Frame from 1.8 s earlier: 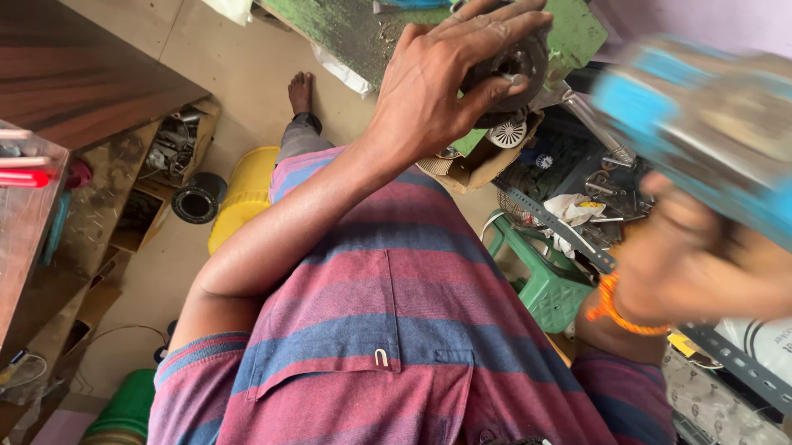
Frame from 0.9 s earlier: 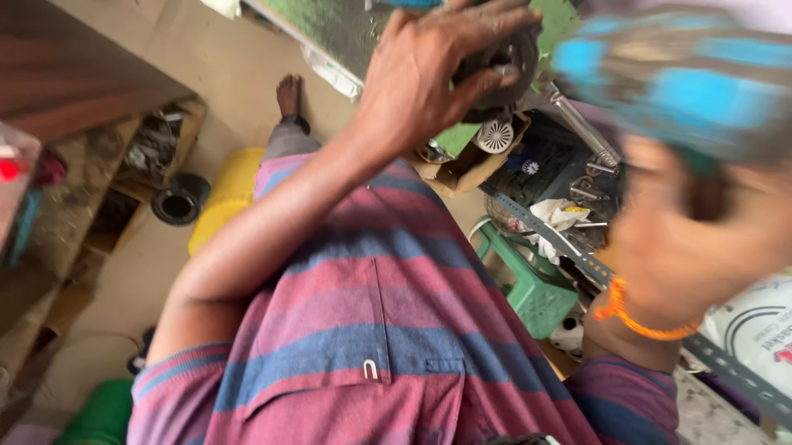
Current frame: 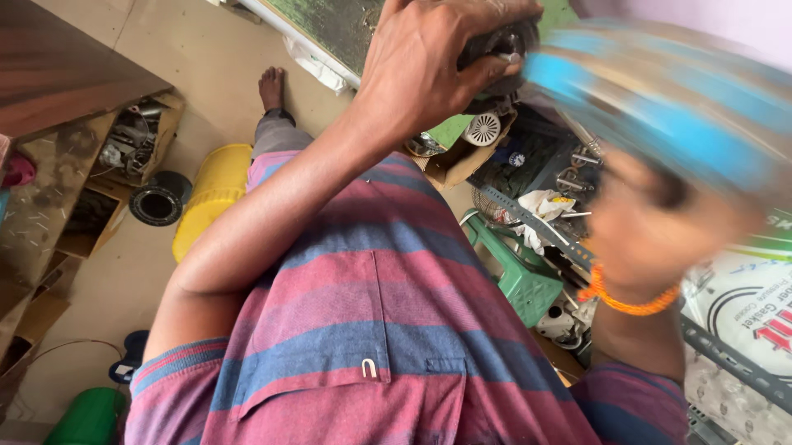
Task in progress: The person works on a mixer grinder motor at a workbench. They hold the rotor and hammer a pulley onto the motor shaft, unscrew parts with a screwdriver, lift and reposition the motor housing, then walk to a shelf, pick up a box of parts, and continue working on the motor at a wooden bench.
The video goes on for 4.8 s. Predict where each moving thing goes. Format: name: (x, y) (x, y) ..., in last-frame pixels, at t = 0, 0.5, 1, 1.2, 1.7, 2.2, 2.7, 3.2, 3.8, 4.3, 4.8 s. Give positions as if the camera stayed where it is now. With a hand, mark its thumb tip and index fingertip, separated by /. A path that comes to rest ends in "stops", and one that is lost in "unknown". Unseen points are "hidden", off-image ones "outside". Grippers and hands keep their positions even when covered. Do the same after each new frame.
blue-headed hammer with wooden handle: hidden hidden hidden hidden hidden hidden hidden hidden (625, 169) (610, 160) (609, 150)

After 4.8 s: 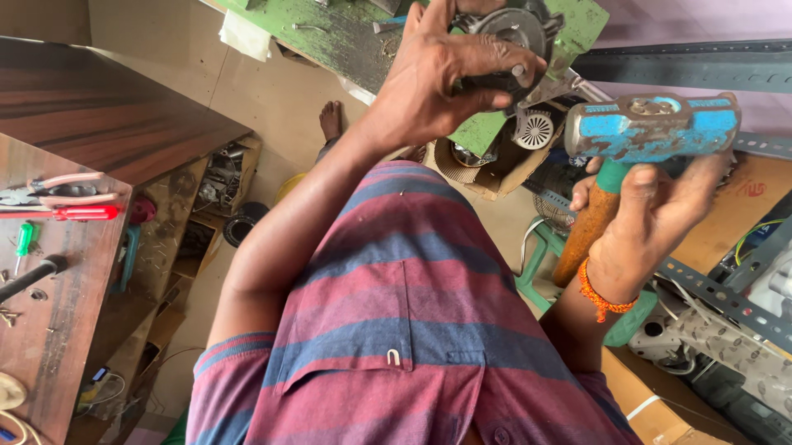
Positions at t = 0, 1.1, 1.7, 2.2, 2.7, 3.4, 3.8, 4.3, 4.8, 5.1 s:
blue-headed hammer with wooden handle: (646, 136) (648, 146) (650, 145) (657, 133) (752, 136) (727, 84) (652, 52) (773, 31) outside (647, 41)
round metal motor housing: (507, 52) (498, 65) (498, 56) (509, 67) (514, 72) (531, 71) (534, 79) (530, 70) (524, 66) (523, 61)
long steel nail: (517, 70) hidden hidden (531, 50) (535, 56) (553, 57) (553, 62) (551, 56) (546, 50) (544, 45)
left hand: (508, 107)/(534, 62) (498, 119)/(510, 6) (514, 111)/outside (530, 116)/(526, 6) (529, 119)/(536, 7) (544, 110)/(547, 12) (540, 113)/(550, 28) (538, 111)/(553, 24) (529, 108)/(544, 21) (526, 108)/(546, 13)
right hand: (642, 170)/(713, 117) (649, 178)/(729, 124) (627, 179)/(742, 120) (628, 178)/(779, 108) (698, 194)/outside (688, 116)/outside (666, 108)/outside (724, 99)/outside (756, 128)/outside (678, 104)/outside

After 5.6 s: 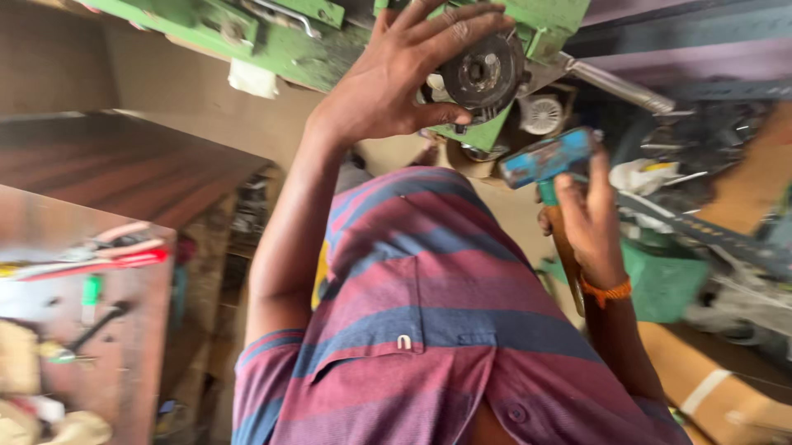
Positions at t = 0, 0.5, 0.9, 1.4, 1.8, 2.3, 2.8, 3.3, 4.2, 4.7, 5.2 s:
blue-headed hammer with wooden handle: (549, 164) (484, 143) (461, 112) (470, 123) (476, 120) (470, 97) stops
round metal motor housing: (478, 72) (457, 70) (461, 70) (469, 74) (471, 70) (480, 78) (495, 61) (510, 71) (466, 32) (307, 46) (318, 54)
long steel nail: (486, 62) (454, 59) (448, 67) (465, 64) (466, 61) (508, 63) (558, 66) (620, 70) (518, 112) (512, 111) (493, 117)
left hand: (465, 126)/(494, 20) (458, 126)/(466, 62) (467, 131)/(465, 68) (459, 103)/(480, 11) (475, 133)/outside (500, 108)/(505, 16) (515, 89)/(511, 7) (518, 109)/(517, 23) (464, 73)/outside (265, 60)/(301, 16) (258, 77)/(294, 11)
right hand: (563, 169)/(585, 124) (487, 147)/(503, 114) (463, 118)/(478, 99) (466, 125)/(492, 90) (472, 123)/(495, 86) (479, 77)/(502, 43) (500, 21)/(520, 16) (628, 51)/(665, 38) (526, 117)/(524, 110) (518, 103)/(516, 99) (503, 101)/(496, 112)

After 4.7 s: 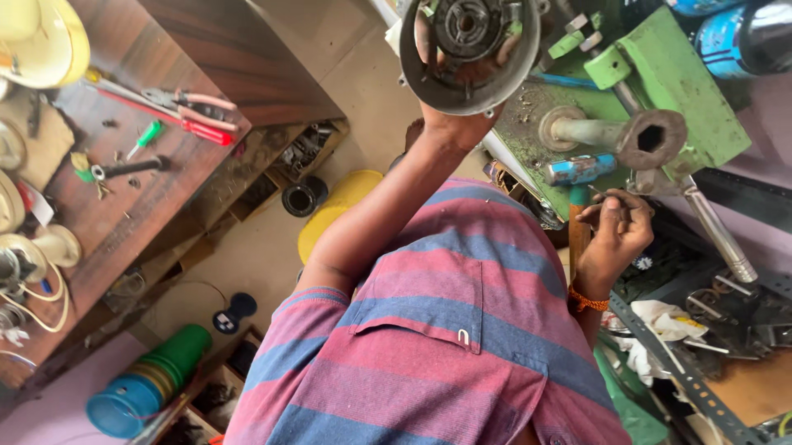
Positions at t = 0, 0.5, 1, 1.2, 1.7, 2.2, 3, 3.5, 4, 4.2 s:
round metal motor housing: (469, 44) (479, 57) (504, 76) (503, 78) (500, 84) (497, 83) (471, 84) (495, 95) (481, 93) (498, 89)
long steel nail: (599, 204) (580, 199) (569, 204) (566, 207) (560, 219) (541, 211) (506, 167) (522, 182) (511, 182) (510, 183)
left hand: (427, 34)/(482, 17) (416, 45)/(484, 10) (432, 81)/(505, 55) (427, 89)/(500, 61) (425, 93)/(497, 68) (422, 92)/(495, 68) (429, 82)/(466, 83) (419, 86)/(476, 61) (439, 82)/(498, 65) (428, 73)/(482, 54)
right hand: (609, 201)/(609, 196) (600, 191)/(584, 196) (585, 189)/(569, 189) (583, 192)/(566, 191) (573, 201)/(560, 198) (535, 206)/(539, 193) (508, 164)/(513, 154) (517, 176)/(519, 173) (511, 172)/(515, 167) (510, 174)/(515, 171)

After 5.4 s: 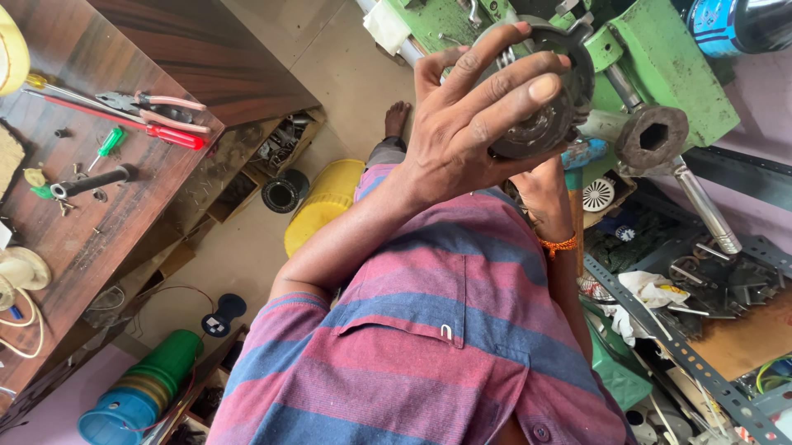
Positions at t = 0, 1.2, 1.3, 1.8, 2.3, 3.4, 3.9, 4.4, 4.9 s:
round metal motor housing: (535, 89) (523, 87) (526, 91) (533, 115) (514, 133) (639, 132) (634, 142) stops
long steel nail: hidden (542, 187) (547, 196) (590, 220) (566, 246) (659, 282) (653, 217) (616, 236) (655, 244)
left hand: (551, 149)/(556, 84) (551, 130)/(533, 53) (553, 134)/(540, 60) (540, 161)/(554, 93) (530, 197)/(499, 108) (597, 189)/(661, 70) (580, 181)/(643, 90) (534, 156)/(553, 141) (515, 139)/(521, 132)
right hand: (496, 151)/(512, 114) (543, 184)/(533, 181) (550, 192)/(537, 186) (606, 218)/(584, 211) (576, 243)/(588, 237) (684, 294)/(692, 283) (670, 228)/(696, 212) (647, 236)/(654, 233) (678, 256)/(679, 245)

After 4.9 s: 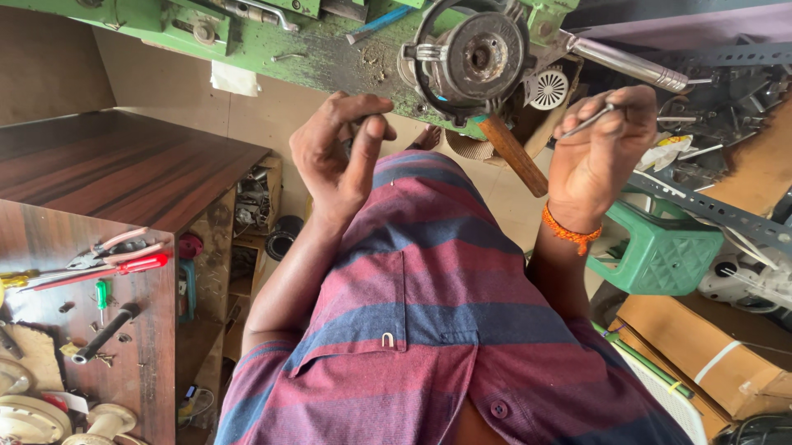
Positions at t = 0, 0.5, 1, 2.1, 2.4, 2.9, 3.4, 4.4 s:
blue-headed hammer with wooden handle: (501, 140) (501, 140) (501, 140) (501, 140) (501, 140) (501, 140) (501, 140) (472, 120)
round metal motor housing: (473, 59) (473, 59) (473, 59) (480, 57) (481, 57) (483, 52) (485, 48) (466, 59)
long steel nail: (587, 122) (617, 109) (586, 108) (505, 65) (509, 60) (501, 54) (486, 43) (444, 54)
left hand: (378, 116)/(380, 105) (358, 116)/(362, 105) (501, 139)/(431, 32) (494, 130)/(443, 19) (495, 129)/(445, 22) (489, 114)/(463, 21) (488, 55)/(483, 28) (440, 60)/(452, 35)
right hand: (609, 124)/(612, 109) (635, 115)/(645, 96) (596, 105)/(625, 90) (505, 60)/(544, 43) (509, 59)/(546, 40) (490, 53)/(530, 38) (547, 84)/(547, 75) (476, 135)/(484, 125)

